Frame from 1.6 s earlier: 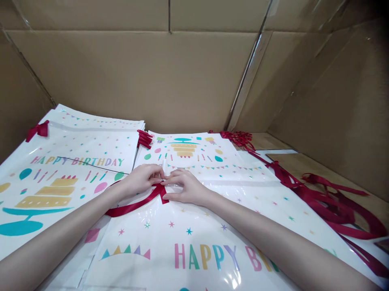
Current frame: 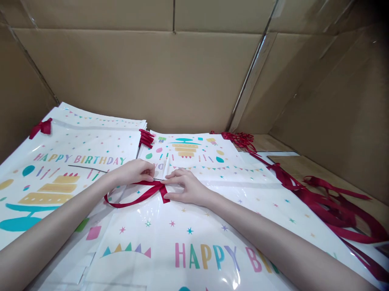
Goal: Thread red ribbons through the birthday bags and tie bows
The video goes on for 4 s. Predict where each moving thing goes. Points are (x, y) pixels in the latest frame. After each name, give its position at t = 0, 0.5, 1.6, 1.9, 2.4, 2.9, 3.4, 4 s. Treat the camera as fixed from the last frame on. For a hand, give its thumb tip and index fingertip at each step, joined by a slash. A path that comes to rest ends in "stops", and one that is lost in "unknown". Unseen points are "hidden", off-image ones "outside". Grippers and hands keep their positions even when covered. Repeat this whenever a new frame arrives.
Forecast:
red satin ribbon: (148, 194) (147, 194) (150, 186) (146, 183) (152, 184) (159, 184) stops
thin metal threading rod: (111, 172) (115, 169) (112, 175) (144, 179) (156, 180) hidden hidden hidden
left hand: (152, 178)/(149, 181) (142, 175)/(138, 178) (153, 178)/(153, 182) (132, 177)/(133, 180) (151, 178)/(149, 181) (158, 177)/(159, 181) (151, 177)/(155, 181) (156, 177)/(156, 180)

